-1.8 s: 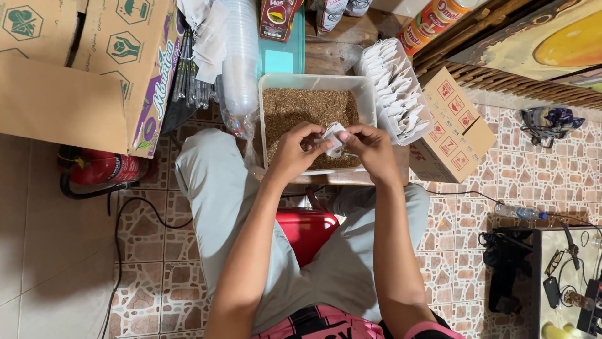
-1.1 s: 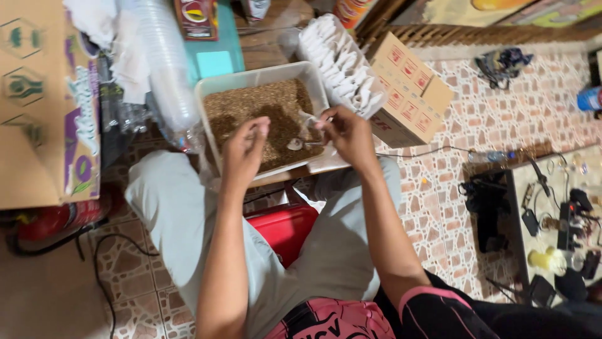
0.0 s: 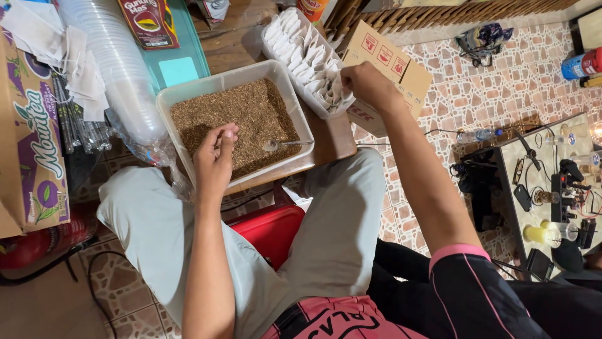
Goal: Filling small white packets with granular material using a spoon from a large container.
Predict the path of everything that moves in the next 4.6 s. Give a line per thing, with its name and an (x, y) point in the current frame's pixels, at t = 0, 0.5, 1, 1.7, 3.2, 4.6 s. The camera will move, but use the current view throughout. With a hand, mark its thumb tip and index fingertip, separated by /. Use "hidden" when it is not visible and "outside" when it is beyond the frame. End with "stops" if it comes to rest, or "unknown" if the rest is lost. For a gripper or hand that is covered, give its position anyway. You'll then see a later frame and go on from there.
left hand: (230, 133)/(235, 126) (226, 134)/(233, 125) (135, 137)/(134, 120) (54, 29)/(3, 7) (248, 154)/(243, 151) (249, 158)/(245, 152)
right hand: (357, 83)/(349, 92) (351, 89)/(349, 89) (322, 150)/(334, 152) (287, 199)/(295, 211) (273, 154)/(273, 149) (261, 166)/(266, 156)

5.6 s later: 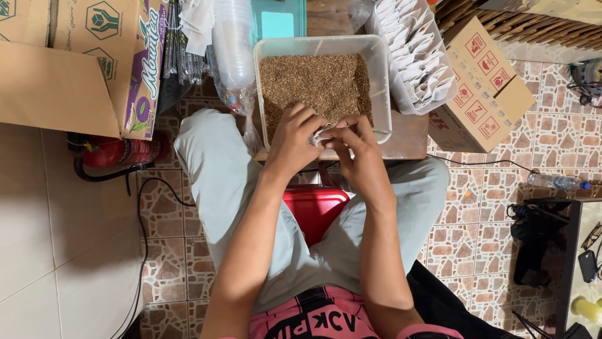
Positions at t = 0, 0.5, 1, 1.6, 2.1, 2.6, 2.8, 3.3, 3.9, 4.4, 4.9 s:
small white packet: (321, 137) (323, 137) (298, 116) (267, 100) (264, 98) (271, 100) (291, 106) (306, 114) (311, 116) stops
metal spoon: (360, 128) (360, 128) (360, 128) (357, 121) (352, 96) (333, 104) (348, 103) (369, 106) (355, 113) (354, 107) (353, 102)
left hand: (324, 138)/(327, 127) (326, 143)/(330, 128) (319, 118)/(309, 106) (293, 92)/(276, 79) (289, 91)/(272, 78) (297, 94)/(279, 82) (310, 104)/(297, 90) (321, 116)/(310, 104) (320, 124)/(320, 102) (331, 132)/(323, 89) (328, 123)/(321, 95)
right hand: (330, 140)/(326, 136) (338, 139)/(331, 142) (379, 126)/(382, 114) (378, 119)/(374, 118) (380, 91)/(373, 88) (351, 99)/(346, 97) (376, 98)/(372, 99) (407, 105)/(399, 109) (389, 105)/(381, 110) (387, 93)/(379, 98) (388, 89)/(381, 94)

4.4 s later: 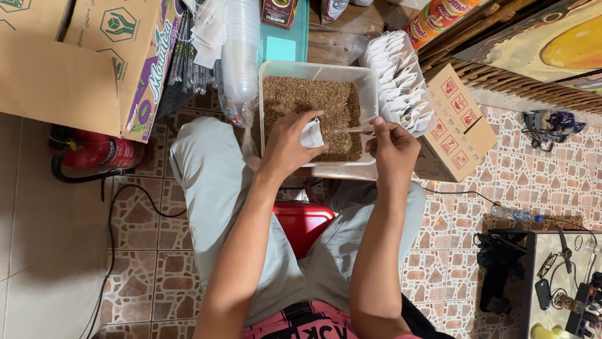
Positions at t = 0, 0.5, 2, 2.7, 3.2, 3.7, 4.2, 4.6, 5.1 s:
small white packet: (312, 134) (309, 133) (311, 132) (310, 134) (277, 111) (286, 116) (304, 127) stops
metal spoon: (349, 130) (348, 126) (339, 127) (335, 131) (316, 133) (339, 123) (355, 115) (342, 119) (337, 116)
left hand: (326, 150)/(323, 111) (324, 142)/(319, 116) (317, 148)/(318, 101) (318, 147)/(319, 104) (297, 110)/(279, 89) (305, 118)/(291, 94) (315, 133)/(311, 106) (315, 137)/(315, 108) (318, 137)/(307, 91)
right hand: (378, 120)/(371, 124) (380, 117)/(373, 121) (363, 115)/(360, 117) (352, 123)/(351, 128) (335, 123)/(336, 129) (373, 120)/(369, 120) (389, 110)/(387, 107) (376, 110)/(375, 107) (363, 108)/(366, 97)

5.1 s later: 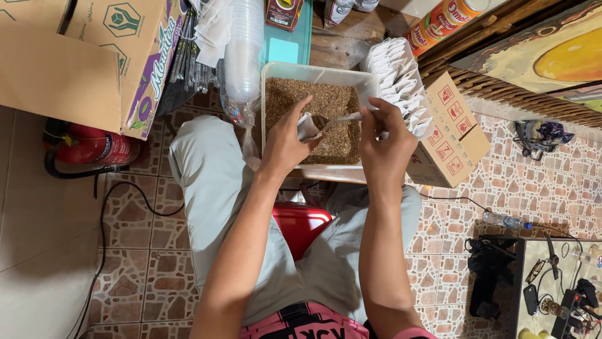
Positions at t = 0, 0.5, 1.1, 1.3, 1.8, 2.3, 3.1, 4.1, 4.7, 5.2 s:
small white packet: (307, 127) (305, 126) (285, 116) (291, 119) (302, 125) (305, 128) (305, 126) (306, 128) (311, 133) (325, 130)
metal spoon: (340, 119) (344, 117) (319, 139) (339, 130) (348, 121) (337, 120) (333, 122) (357, 145) hidden hidden
left hand: (320, 139)/(310, 93) (318, 136)/(309, 92) (306, 121)/(282, 83) (307, 123)/(287, 86) (315, 135)/(306, 92) (318, 140)/(310, 96) (312, 139)/(308, 89) (323, 135)/(306, 89) (320, 144)/(315, 89) (318, 126)/(320, 122)
right hand: (366, 111)/(369, 100) (375, 114)/(387, 100) (340, 133)/(345, 119) (367, 130)/(376, 115) (386, 117)/(398, 102) (365, 111)/(384, 88) (356, 120)/(375, 99) (372, 148)/(384, 142) (320, 136)/(324, 140) (333, 129)/(336, 130)

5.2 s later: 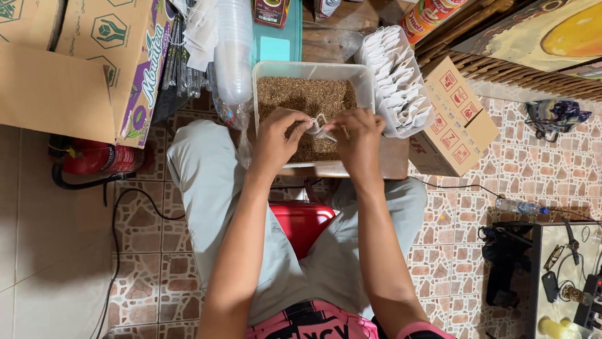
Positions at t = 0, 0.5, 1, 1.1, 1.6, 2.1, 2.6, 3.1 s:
small white packet: (318, 127) (319, 129) (317, 121) (320, 127) (320, 127) (316, 122) (333, 123) (349, 127)
left hand: (310, 124)/(312, 120) (311, 124)/(309, 126) (307, 121)/(307, 123) (307, 123)/(308, 124) (305, 121)/(311, 119) (313, 124)/(311, 104) (299, 112)/(301, 99) (284, 106)/(286, 93)
right hand: (326, 126)/(329, 126) (333, 127)/(329, 130) (322, 130)/(339, 105) (319, 130)/(331, 107) (324, 127)/(326, 122) (328, 123)/(330, 122) (346, 120)/(349, 122) (360, 121)/(359, 124)

